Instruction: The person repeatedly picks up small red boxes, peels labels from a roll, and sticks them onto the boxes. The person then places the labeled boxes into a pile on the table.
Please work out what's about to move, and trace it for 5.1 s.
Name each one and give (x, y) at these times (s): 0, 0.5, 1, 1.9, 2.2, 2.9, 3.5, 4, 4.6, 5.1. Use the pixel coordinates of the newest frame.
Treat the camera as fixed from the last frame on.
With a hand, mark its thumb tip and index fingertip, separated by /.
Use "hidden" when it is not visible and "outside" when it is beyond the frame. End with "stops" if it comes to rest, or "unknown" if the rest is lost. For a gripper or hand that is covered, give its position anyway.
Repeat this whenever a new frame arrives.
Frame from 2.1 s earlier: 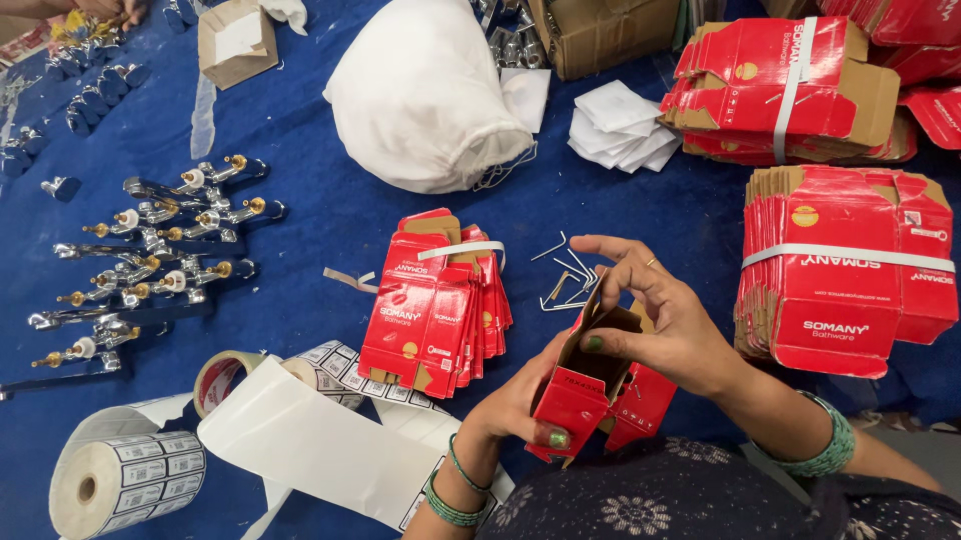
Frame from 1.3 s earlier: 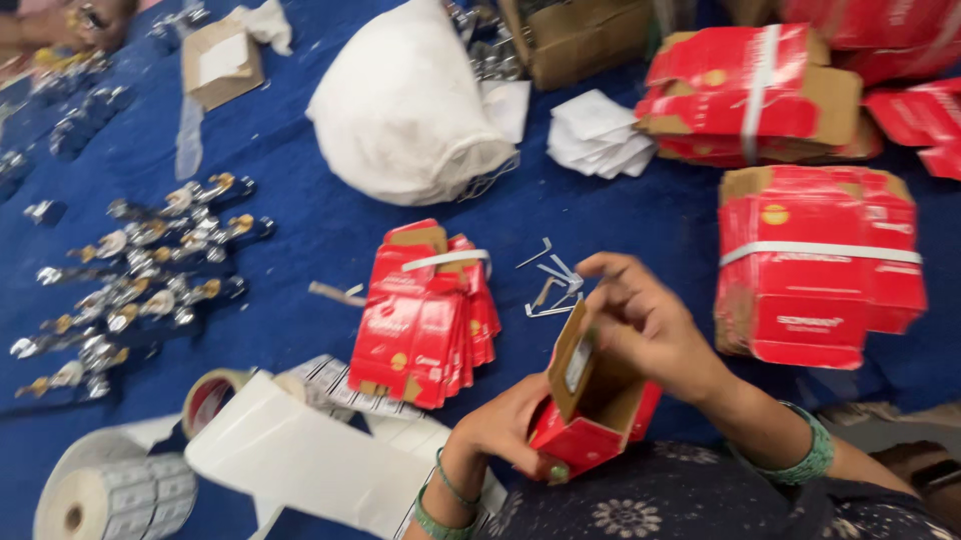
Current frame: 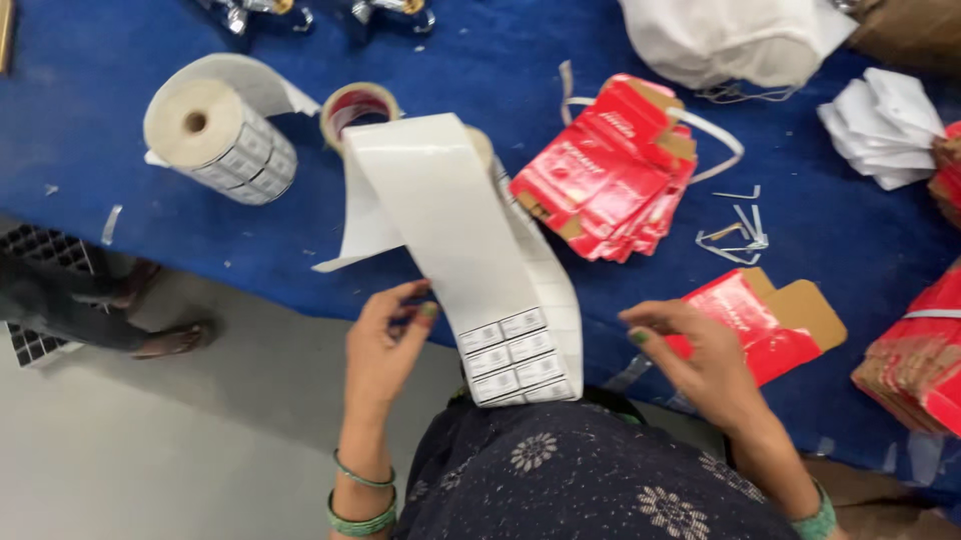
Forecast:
small label roll with long backing strip: (466, 247) (455, 242) (445, 238) (454, 225) (470, 218) (500, 218) (489, 216) (496, 216) (485, 194) (494, 203)
white QR label: hidden hidden hidden (523, 360) (496, 278) (525, 293) (513, 348) (660, 253) (587, 281) (632, 237)
white QR label: hidden hidden hidden hidden hidden hidden hidden hidden (513, 346) (451, 334)
left hand: (429, 309)/(420, 285) (475, 337)/(481, 306) (475, 361)/(491, 323) (479, 293)/(503, 258) (491, 313)/(510, 284) (506, 310)/(540, 277) (491, 274)/(522, 247) (523, 331)/(539, 267) (507, 267)/(507, 195) (518, 284)/(536, 229)
right hand: (641, 336)/(632, 314) (552, 335)/(559, 302) (545, 359)/(543, 323) (550, 376)/(545, 360) (522, 335)/(518, 308) (533, 328)/(539, 318) (536, 373)/(536, 372) (584, 322)/(659, 274) (544, 378)/(601, 300) (547, 311)/(605, 259)

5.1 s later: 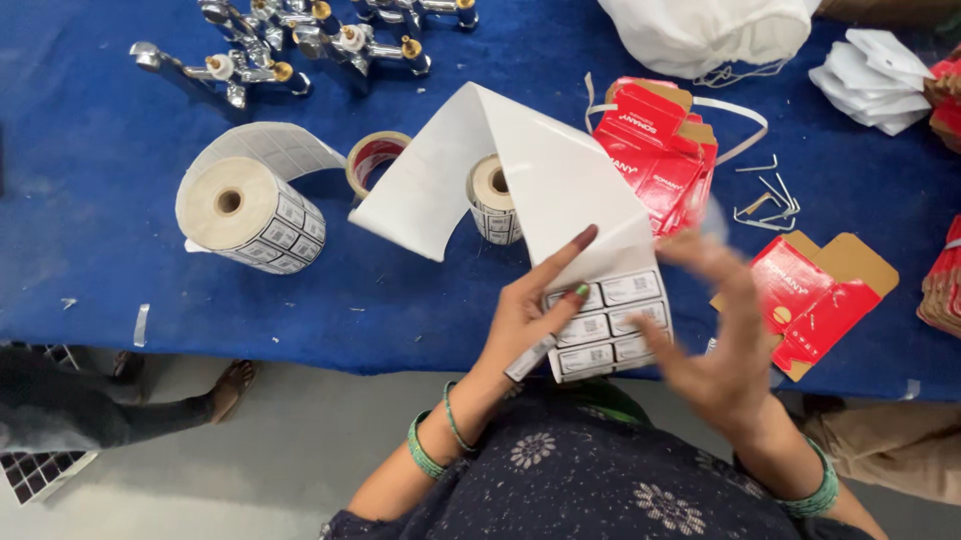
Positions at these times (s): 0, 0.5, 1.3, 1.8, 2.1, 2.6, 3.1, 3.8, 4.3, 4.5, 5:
small label roll with long backing strip: (556, 218) (577, 216) (564, 225) (573, 222) (570, 222) (557, 205) (576, 196) (589, 205) (596, 200) (601, 201) (601, 189)
white QR label: (712, 222) (702, 244) (684, 273) (707, 279) (695, 284) (692, 318) (517, 338) (528, 381) (536, 374) (539, 375) (531, 367)
white QR label: (527, 359) (523, 370) (509, 352) (518, 358) (523, 356) (517, 305) (559, 295) (550, 330) (550, 317) stops
white QR label: hidden hidden hidden hidden hidden hidden hidden hidden hidden (672, 271) (658, 374)
left hand: (584, 294)/(588, 236) (590, 309)/(593, 232) (592, 307)/(601, 284) (596, 304)/(613, 294) (594, 295)/(611, 287) (554, 233)/(582, 229) (599, 232)/(627, 228) (610, 259)/(639, 293) (606, 254)/(633, 270) (610, 256)/(635, 265) (632, 245)/(624, 247)
right hand: (631, 313)/(695, 248) (655, 314)/(728, 261) (642, 333)/(711, 288) (670, 314)/(719, 308) (677, 298)/(712, 308) (653, 357)/(708, 329) (565, 370)/(556, 356) (639, 289)/(662, 257) (646, 289)/(672, 271) (653, 290)/(683, 294) (699, 378)/(767, 297)

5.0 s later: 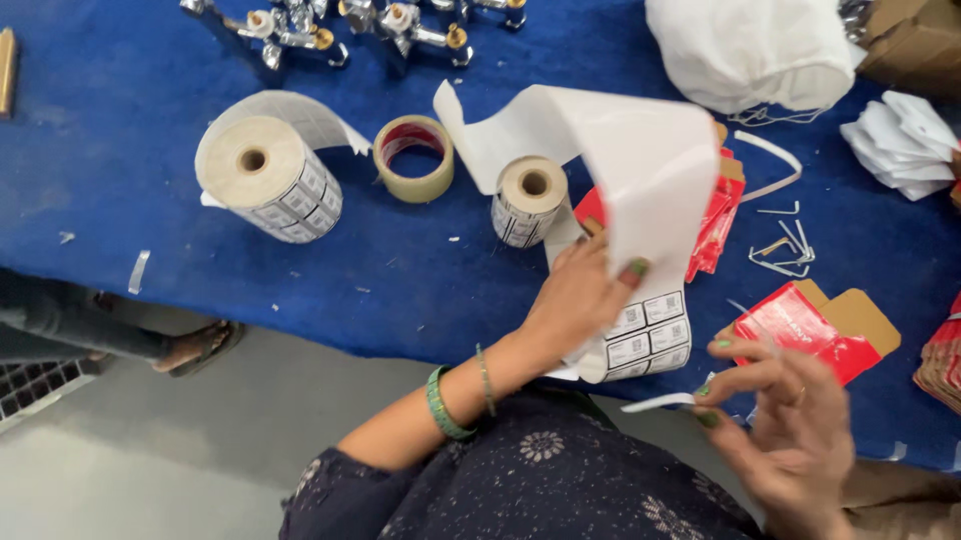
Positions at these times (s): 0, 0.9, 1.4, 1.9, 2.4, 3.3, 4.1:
small label roll with long backing strip: (623, 210) (609, 223) (593, 231) (587, 229) (593, 225) (601, 222) (559, 222)
white QR label: (526, 376) (514, 360) (501, 378) (506, 385) (525, 387) (527, 386) hidden
white QR label: (548, 324) (537, 316) (524, 330) (528, 338) (548, 339) (543, 330) (435, 377)
white QR label: (658, 402) (496, 315) (501, 324) (506, 333) (512, 341) hidden (396, 351)
white QR label: hidden (838, 226) (735, 285) (725, 287) (653, 269) (645, 296) outside
white QR label: hidden hidden hidden hidden (678, 308) (646, 335) outside
left hand: (647, 270)/(636, 271) (614, 256)/(625, 293) (612, 293)/(629, 287) (611, 294)/(627, 294) (614, 273)/(635, 287) (609, 280)/(633, 290) (517, 269)/(526, 240)
right hand: (697, 412)/(780, 341) (700, 323)/(833, 261) (670, 327)/(742, 310) (679, 335)/(740, 314) (648, 344)/(691, 335) (647, 354)/(669, 359) (895, 418)/outside

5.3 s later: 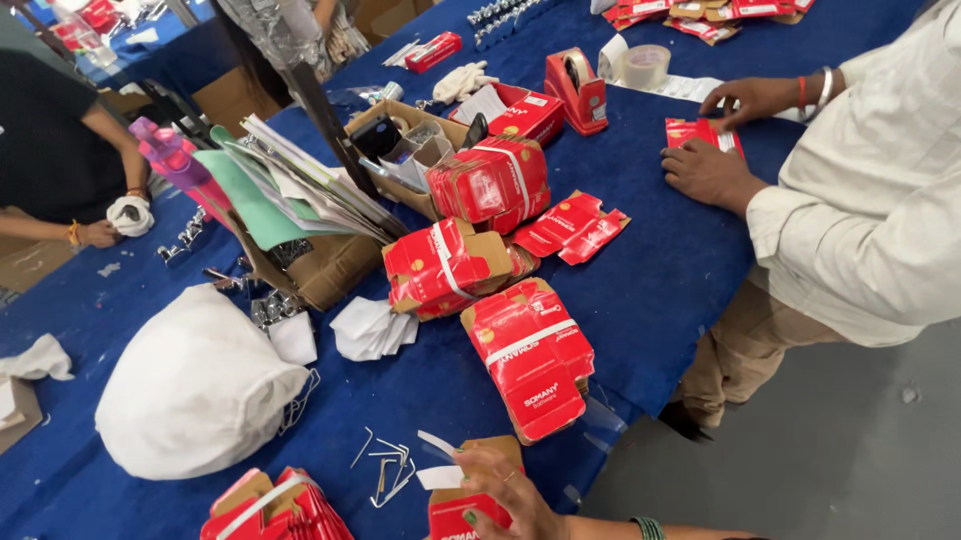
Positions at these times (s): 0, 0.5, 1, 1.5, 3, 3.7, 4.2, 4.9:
red Somany box: (473, 495) (457, 538) outside outside outside outside hidden hidden
white QR label: (437, 444) (413, 390) (429, 331) (331, 398) (422, 367) (403, 386) (381, 378) (348, 367)
white QR label: (440, 477) (406, 423) (400, 384) (334, 429) (383, 389) (379, 407) (347, 390) (300, 365)
white QR label: hidden hidden hidden hidden (391, 500) (415, 512) hidden hidden
left hand: (488, 516)/(435, 466) (487, 538)/(461, 492) outside/(426, 486) outside/(458, 504) outside/(439, 486) outside/(445, 505) outside outside
right hand: (460, 512)/(456, 474) (425, 494)/(427, 439) (447, 433)/(459, 388) (424, 526)/(342, 443) (412, 496)/(433, 388) (429, 525)/(431, 398) unknown

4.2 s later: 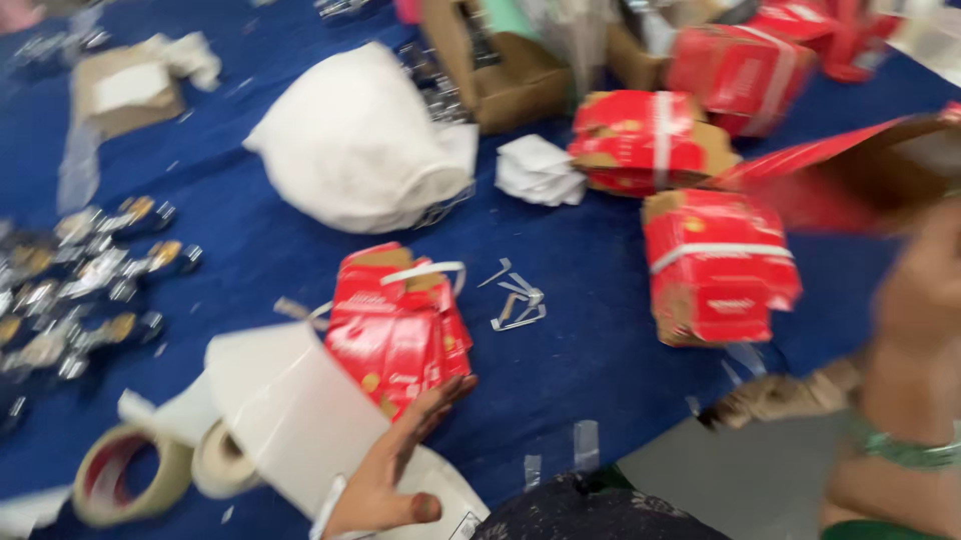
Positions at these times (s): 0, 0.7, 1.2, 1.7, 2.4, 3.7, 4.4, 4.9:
red Somany box: hidden hidden hidden hidden (576, 350) (560, 386) (565, 394) (559, 384)
small stack of flat red boxes: (393, 333) (393, 333) (405, 330) (407, 368) (535, 346) (519, 327) stops
white QR label: hidden hidden hidden (349, 530) hidden (468, 464) (461, 468) (464, 481)
white QR label: hidden hidden hidden (336, 506) hidden (472, 444) (465, 440) (465, 459)
white QR label: (327, 505) (386, 445) (376, 419) (402, 442) (442, 479) hidden hidden hidden
white QR label: (614, 209) (594, 180) (609, 218) (675, 226) (636, 265) (639, 172) (599, 216) (750, 300)
white QR label: (571, 205) (544, 156) (574, 225) (631, 233) hidden (640, 197) (547, 225) (711, 196)
left hand: (432, 511)/(453, 382) (462, 370)/(388, 310) (446, 380)/(368, 307) (403, 460)/(408, 347) (522, 391)/(503, 350) (496, 417)/(595, 378) (494, 421)/(612, 401) (520, 442)/(585, 382)

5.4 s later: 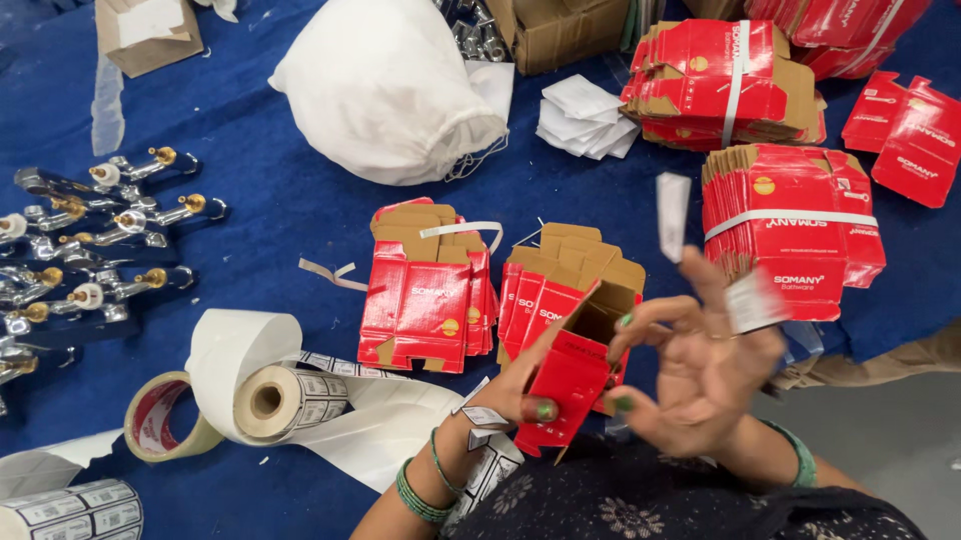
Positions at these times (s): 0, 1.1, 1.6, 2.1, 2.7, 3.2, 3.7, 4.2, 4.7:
red Somany box: (578, 368) (570, 368) (572, 368) (569, 378) (916, 108) (866, 149) stops
red Somany box: (562, 300) (562, 300) (562, 300) (562, 300) (562, 300) (576, 331) (598, 327) (596, 350) (613, 367)
white QR label: (485, 417) (482, 418) (481, 419) (469, 425) (482, 421) (494, 418) (507, 414) (484, 420) hidden
white QR label: hidden hidden (466, 396) (453, 409) (437, 423) (497, 434) (463, 418) (458, 410) (453, 401)
white QR label: (673, 216) (661, 195) (666, 200) (697, 193) (672, 222) (657, 240) (756, 226) (712, 198) (587, 208)
left hand: (548, 409)/(588, 320) (546, 422)/(589, 326) (552, 427)/(584, 330) (534, 422)/(570, 355) (533, 350)/(523, 311) (558, 366)/(539, 316) (563, 355)/(558, 315) (530, 402)/(585, 342) (551, 446)/(577, 346)
right hand: (616, 388)/(754, 324) (592, 333)/(668, 221) (590, 327)/(677, 228) (618, 332)/(731, 223) (927, 134)/outside (623, 324)/(661, 257) (658, 309)/(745, 242) (628, 296)/(717, 221) (593, 339)/(619, 231)

